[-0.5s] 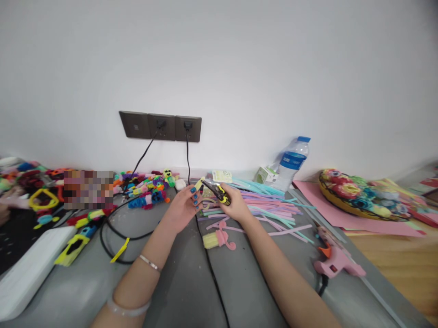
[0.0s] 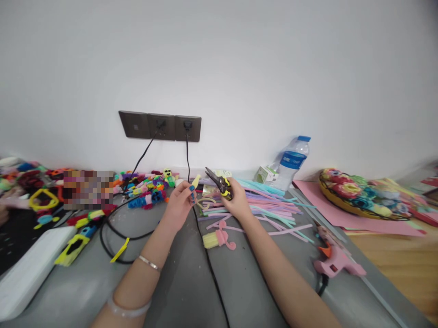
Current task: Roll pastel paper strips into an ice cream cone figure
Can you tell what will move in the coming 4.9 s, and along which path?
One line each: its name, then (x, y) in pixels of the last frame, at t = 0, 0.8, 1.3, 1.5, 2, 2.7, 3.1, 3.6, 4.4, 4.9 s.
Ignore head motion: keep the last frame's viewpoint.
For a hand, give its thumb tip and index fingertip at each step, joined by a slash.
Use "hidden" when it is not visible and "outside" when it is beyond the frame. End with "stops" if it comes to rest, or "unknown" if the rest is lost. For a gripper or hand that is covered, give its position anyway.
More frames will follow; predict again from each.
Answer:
yellow and black scissors: (222, 185) (250, 186) (251, 212) (248, 213) (266, 215) stops
pale yellow pipe cleaner piece: (196, 181) (208, 188) (215, 195) (215, 192) (207, 188) stops
left hand: (196, 187)/(188, 193) (205, 194)/(203, 193) (211, 200)/(209, 197) (210, 199)/(209, 197) (204, 193)/(202, 194) (207, 194)/(204, 196) (205, 193)/(203, 195) (205, 194)/(202, 196) (207, 196)/(201, 200) (203, 193)/(201, 194)
right hand: (222, 194)/(220, 185) (247, 198)/(252, 191) (250, 222)/(258, 208) (246, 221)/(254, 209) (221, 175)/(215, 176) (215, 187)/(211, 186) (215, 187)/(213, 188) (215, 186)/(213, 188) (214, 186)/(212, 189) (214, 185)/(210, 184)

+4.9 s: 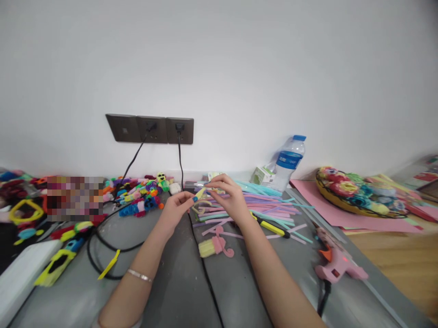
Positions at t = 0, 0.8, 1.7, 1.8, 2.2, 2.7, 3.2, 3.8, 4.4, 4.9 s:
pale yellow pipe cleaner piece: (200, 194) (198, 196) (180, 223) stops
pale yellow pipe cleaner piece: (196, 210) (196, 210) (196, 210) (196, 210) (193, 202) (189, 189) (200, 207) (193, 203) stops
left hand: (198, 199)/(196, 200) (194, 196)/(193, 200) (176, 223)/(173, 227) (177, 221)/(171, 228) (174, 201)/(170, 214) (191, 199)/(189, 199) (199, 204)/(197, 202) (197, 208)/(195, 204) (192, 205)/(193, 205) (177, 215)/(176, 216)
right hand: (209, 190)/(204, 188) (208, 191)/(205, 193) (205, 211)/(202, 211) (205, 208)/(203, 210) (206, 206)/(201, 207) (202, 196)/(200, 194) (198, 197)/(195, 198) (200, 196)/(201, 199) (201, 197)/(200, 198) (203, 195)/(205, 197)

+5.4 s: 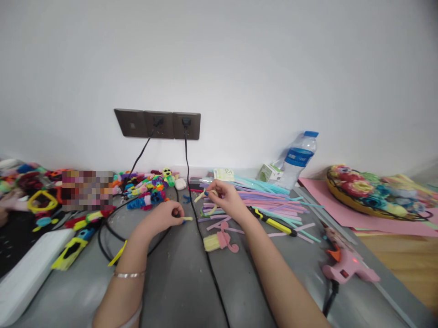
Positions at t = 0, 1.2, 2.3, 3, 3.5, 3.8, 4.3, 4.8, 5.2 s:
pale yellow pipe cleaner piece: (188, 219) (203, 187) (204, 187) (204, 188) (203, 188) (196, 208) (188, 218) stops
pale yellow pipe cleaner piece: (200, 197) (209, 185) (208, 191) (207, 192) (207, 191) (205, 191) (197, 203) (195, 194) (195, 189)
left hand: (182, 219)/(183, 220) (200, 193)/(199, 188) (202, 192)/(199, 191) (203, 192)/(200, 192) (202, 193)/(201, 192) (194, 207)/(195, 207) (200, 199)/(199, 201) (197, 189)/(195, 192) (195, 185)/(190, 187)
right hand: (207, 193)/(209, 194) (213, 188)/(216, 188) (214, 188)/(212, 189) (212, 190)/(215, 193) (212, 189)/(213, 192) (212, 187)/(210, 190) (202, 196)/(200, 198) (202, 194)/(201, 196) (199, 195)/(194, 192)

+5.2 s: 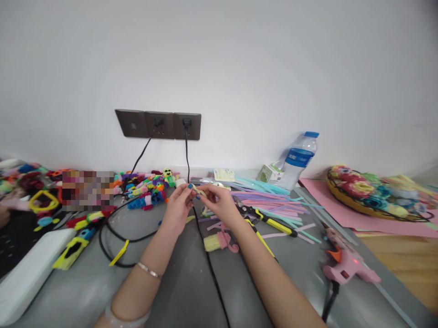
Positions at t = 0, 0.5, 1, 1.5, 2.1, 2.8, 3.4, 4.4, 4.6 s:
pale yellow pipe cleaner piece: (196, 190) (199, 191) (200, 191) (201, 194) (201, 196) (199, 189) (200, 199) (198, 189) (201, 190)
left hand: (195, 186)/(190, 187) (198, 192)/(198, 189) (196, 193)/(197, 192) (201, 197)/(201, 193) (204, 200)/(202, 201) (200, 190)/(198, 193) (202, 195)/(199, 199) (198, 187)/(193, 192) (199, 190)/(196, 194)
right hand: (199, 196)/(195, 192) (205, 190)/(199, 191) (203, 189)/(202, 191) (206, 190)/(203, 191) (205, 192)/(203, 193) (205, 190)/(202, 192) (207, 192)/(205, 193) (204, 189)/(201, 189) (208, 187)/(203, 189)

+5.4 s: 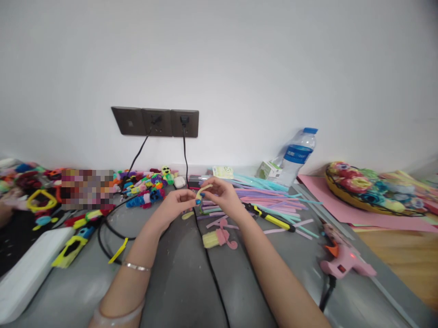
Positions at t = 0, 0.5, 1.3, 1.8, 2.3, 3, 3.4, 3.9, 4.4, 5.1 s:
pale yellow pipe cleaner piece: (199, 194) (198, 205) (198, 206) (197, 202) (196, 196) (198, 190) (198, 190) (196, 189) (195, 190) (201, 192)
left hand: (202, 203)/(200, 202) (201, 201)/(201, 201) (202, 202)/(200, 204) (201, 199)/(199, 198) (200, 191)/(196, 193) (198, 188)/(192, 187) (197, 187)/(192, 188) (195, 187)/(190, 187) (194, 186)/(189, 185) (201, 191)/(198, 188)

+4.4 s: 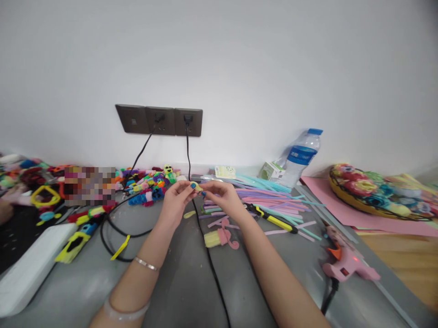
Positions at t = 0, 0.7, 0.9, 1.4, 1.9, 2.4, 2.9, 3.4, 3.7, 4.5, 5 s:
pale yellow pipe cleaner piece: (198, 189) (203, 192) (206, 194) (204, 192) (199, 184) (201, 189) (204, 194) (202, 191) (200, 188) (201, 192) (202, 194)
left hand: (197, 185)/(191, 184) (204, 190)/(201, 187) (206, 192)/(202, 191) (205, 191)/(202, 191) (201, 189)/(196, 188) (201, 194)/(198, 191) (203, 196)/(200, 198) (200, 194)/(200, 191) (197, 191)/(197, 187) (200, 194)/(199, 194) (202, 195)/(200, 197)
right hand: (202, 192)/(198, 188) (205, 186)/(206, 187) (205, 186)/(206, 188) (204, 187)/(205, 187) (205, 189)/(205, 182) (203, 194)/(204, 192) (204, 192)/(204, 188) (207, 188)/(206, 187) (203, 193)/(203, 184) (205, 191)/(204, 189) (202, 192)/(202, 192)

